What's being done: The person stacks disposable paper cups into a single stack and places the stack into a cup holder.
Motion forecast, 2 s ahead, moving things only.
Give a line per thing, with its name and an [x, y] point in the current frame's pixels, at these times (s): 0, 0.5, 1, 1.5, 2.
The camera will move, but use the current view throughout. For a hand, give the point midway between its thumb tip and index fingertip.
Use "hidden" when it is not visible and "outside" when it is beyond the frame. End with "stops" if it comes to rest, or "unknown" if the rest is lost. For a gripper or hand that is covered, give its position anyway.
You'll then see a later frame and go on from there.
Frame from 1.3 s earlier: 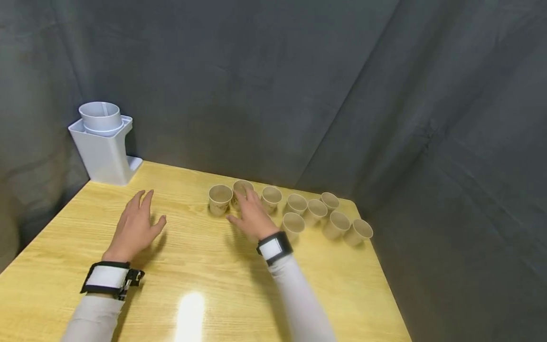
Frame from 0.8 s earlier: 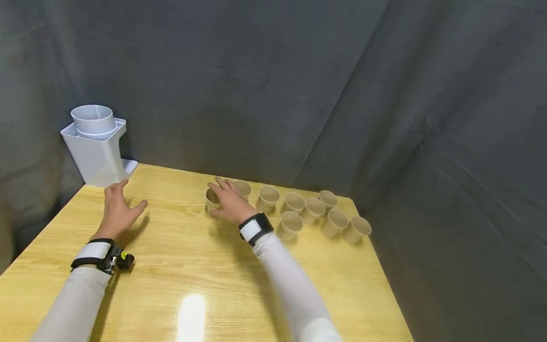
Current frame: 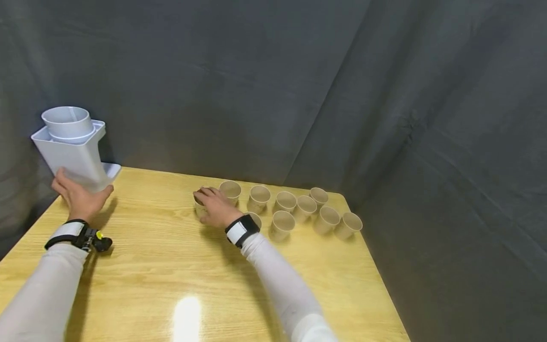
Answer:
white plastic cup holder: [74, 153] [74, 154] [74, 154] [85, 158] [101, 176]
brown paper cup: [201, 202] [200, 202] [201, 206] [198, 212] [207, 225]
left hand: [83, 176] [64, 166] [67, 165] [77, 170] [94, 190]
right hand: [196, 206] [195, 203] [197, 206] [191, 215] [197, 228]

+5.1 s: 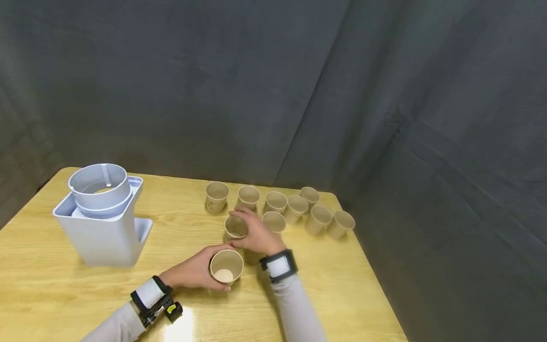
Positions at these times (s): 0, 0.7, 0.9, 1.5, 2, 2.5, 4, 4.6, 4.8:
brown paper cup: [236, 230] [241, 225] [248, 220] [226, 249] [225, 256] stops
right hand: [230, 230] [236, 226] [243, 222] [221, 249] [219, 256] [223, 252] [267, 219] stops

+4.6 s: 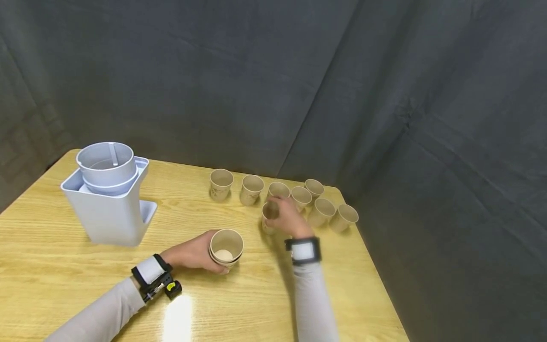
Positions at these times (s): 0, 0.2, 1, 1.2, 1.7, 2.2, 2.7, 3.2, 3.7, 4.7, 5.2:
brown paper cup: [270, 216] [271, 214] [268, 205] [265, 203] [250, 217] [234, 232] [225, 240] [222, 244] [222, 247] stops
right hand: [268, 212] [269, 211] [267, 202] [265, 199] [256, 207] [232, 227] [221, 244] [217, 255] [217, 257] [220, 195] [207, 191]

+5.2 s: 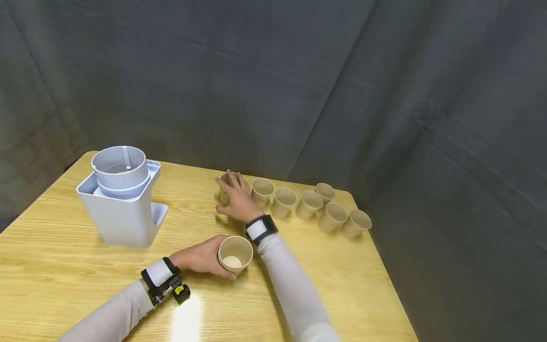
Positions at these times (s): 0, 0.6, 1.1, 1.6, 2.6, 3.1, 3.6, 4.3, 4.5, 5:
brown paper cup: [227, 188] [229, 191] [231, 193] [233, 196] [236, 201] [237, 202] [243, 208] [248, 239] [241, 249] [232, 255]
right hand: [216, 194] [221, 200] [223, 201] [227, 205] [225, 203] [226, 202] [233, 207] [239, 233] [231, 244] [222, 254]

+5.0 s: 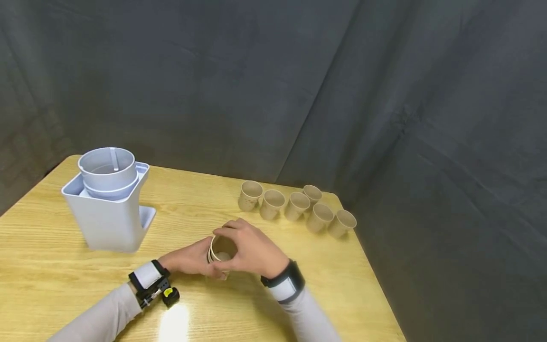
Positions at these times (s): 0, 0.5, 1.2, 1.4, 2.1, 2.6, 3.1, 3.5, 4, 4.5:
right hand: [212, 253] [210, 263] [209, 258] [216, 233] [255, 192] [264, 200] [266, 197] [267, 200] [267, 205] [267, 200]

